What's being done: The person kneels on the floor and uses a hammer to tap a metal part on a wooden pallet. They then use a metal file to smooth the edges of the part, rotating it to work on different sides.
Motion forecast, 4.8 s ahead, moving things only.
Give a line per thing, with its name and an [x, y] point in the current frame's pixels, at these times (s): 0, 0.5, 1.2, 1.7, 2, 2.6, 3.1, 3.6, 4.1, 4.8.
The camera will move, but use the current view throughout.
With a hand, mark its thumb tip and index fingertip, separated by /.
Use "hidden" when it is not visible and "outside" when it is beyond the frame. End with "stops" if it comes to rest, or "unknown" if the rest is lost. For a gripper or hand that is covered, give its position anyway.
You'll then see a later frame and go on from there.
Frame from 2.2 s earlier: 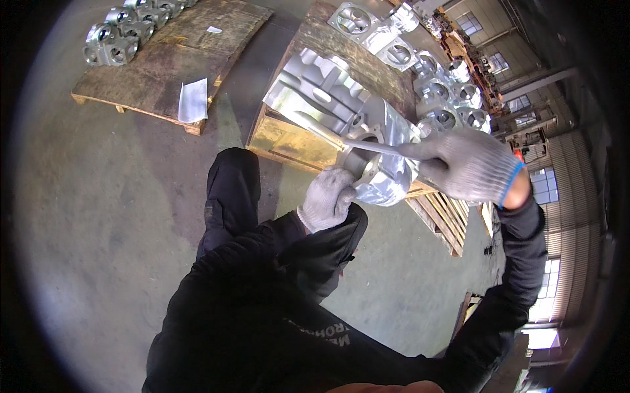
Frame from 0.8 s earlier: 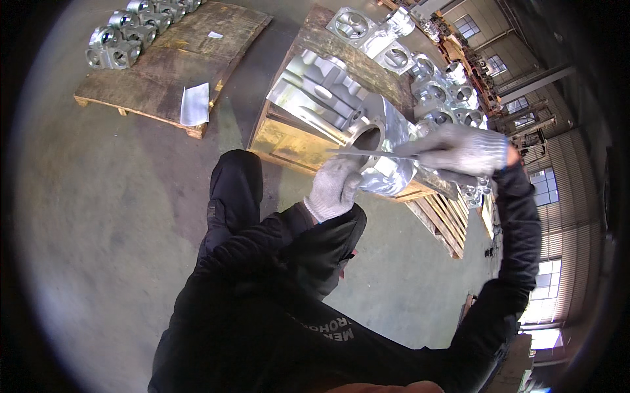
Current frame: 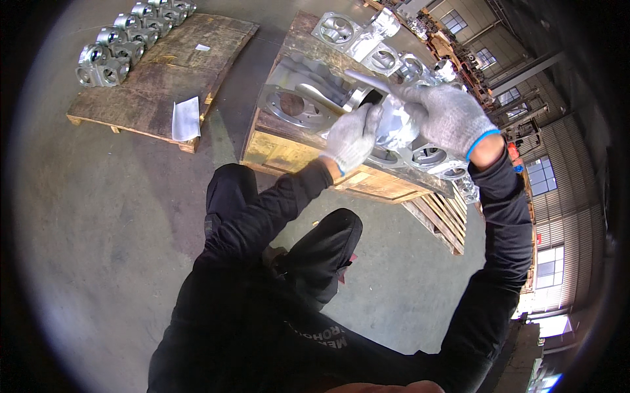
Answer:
flat metal hand file: [380, 85] [403, 69] [395, 69] [386, 60] [385, 73] [389, 95] [387, 111] [379, 109] [379, 118] [371, 116]
large aluminum housing casting: [342, 110] [343, 93] [345, 97] [345, 100] [345, 109] [347, 112] [348, 111] [348, 114] stops
left hand: [378, 113]/[373, 117] [383, 82]/[379, 79] [282, 85]/[261, 53] [278, 89]/[271, 72] [278, 109]/[265, 90] [278, 107]/[264, 91] [280, 109]/[266, 91] [278, 115]/[265, 95] [274, 127]/[262, 104] [275, 124]/[264, 105]
right hand: [425, 110]/[408, 97] [426, 88]/[414, 74] [416, 79]/[405, 70] [422, 81]/[409, 71] [421, 93]/[404, 83] [420, 123]/[409, 108] [416, 137]/[401, 117] [409, 156]/[397, 129] [409, 165]/[397, 141] [395, 163]/[386, 139]

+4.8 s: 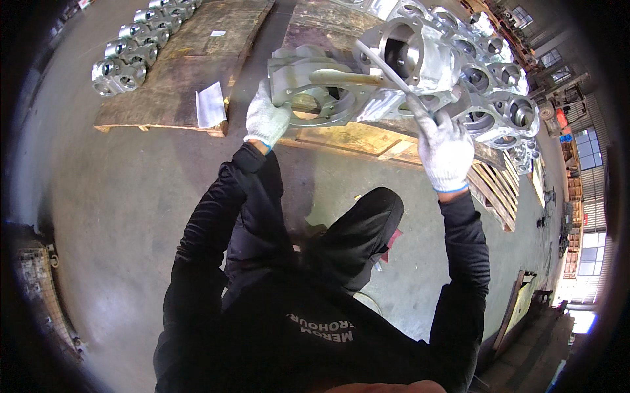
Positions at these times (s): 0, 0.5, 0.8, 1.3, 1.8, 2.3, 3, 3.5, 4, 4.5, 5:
flat metal hand file: [394, 78] [398, 93] [387, 90] [373, 90] [365, 70] [353, 93] [319, 80] [289, 62] [280, 87] [347, 85] [380, 99]
left hand: [287, 100]/[272, 82] [286, 102]/[266, 80] [284, 103]/[265, 81] [285, 103]/[263, 81] [287, 101]/[271, 83] [289, 99]/[273, 80] [291, 101]/[273, 78] [294, 104]/[280, 77] [297, 95]/[277, 72] [297, 113]/[264, 95] [376, 78]/[385, 113]
right hand: [430, 134]/[415, 106] [421, 132]/[409, 109] [407, 129]/[396, 104] [372, 131]/[380, 110] [356, 126]/[369, 102] [352, 125]/[360, 99] [324, 119]/[328, 91] [303, 114]/[305, 84] [296, 125]/[292, 97] [357, 141]/[361, 115] [402, 126]/[397, 111]

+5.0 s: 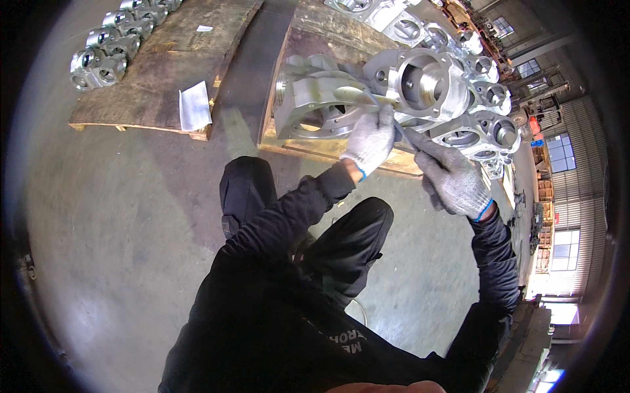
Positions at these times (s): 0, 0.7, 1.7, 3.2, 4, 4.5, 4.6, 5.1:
flat metal hand file: [396, 124] [406, 123] [378, 99] [378, 93] [356, 77] [345, 75] [337, 73] [337, 66]
left hand: [393, 103]/[394, 135] [400, 101]/[401, 132] [364, 101]/[354, 112] [307, 109]/[318, 74] [308, 108]/[320, 73] [307, 109]/[316, 75] [307, 109]/[316, 75] [307, 106]/[295, 63]
right hand: [419, 155]/[411, 137] [428, 148]/[419, 137] [411, 93]/[411, 90] [387, 88]/[386, 86] [375, 77]/[375, 76] [355, 73]/[360, 78] [350, 76]/[360, 76] [338, 69]/[341, 63]

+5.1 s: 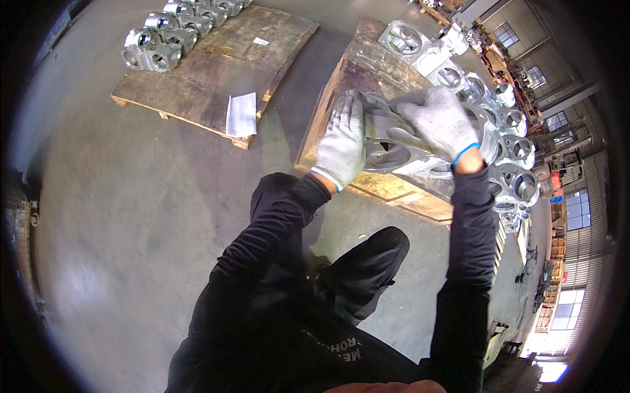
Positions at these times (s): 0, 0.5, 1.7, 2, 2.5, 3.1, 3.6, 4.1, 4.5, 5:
flat metal hand file: [391, 107] [367, 96] [363, 98] [356, 99] [358, 92] [378, 109] [367, 67] [355, 73] [355, 69] [363, 73]
large aluminum housing casting: [408, 139] [411, 132] [410, 138] [407, 136] [407, 136] [408, 141] [405, 124] stops
left hand: [358, 138]/[356, 98] [359, 143]/[353, 98] [349, 148]/[341, 116] [346, 148]/[341, 110] [344, 149]/[339, 112] [345, 146]/[337, 117] [343, 114]/[334, 91] [339, 119]/[330, 98] stops
right hand: [392, 111]/[394, 105] [383, 101]/[388, 107] [374, 103]/[371, 97] [371, 102]/[364, 95] [371, 97]/[367, 90] [389, 111]/[389, 104] [391, 79]/[388, 71] [376, 74]/[374, 71] [373, 75]/[369, 67] [372, 78]/[371, 74]

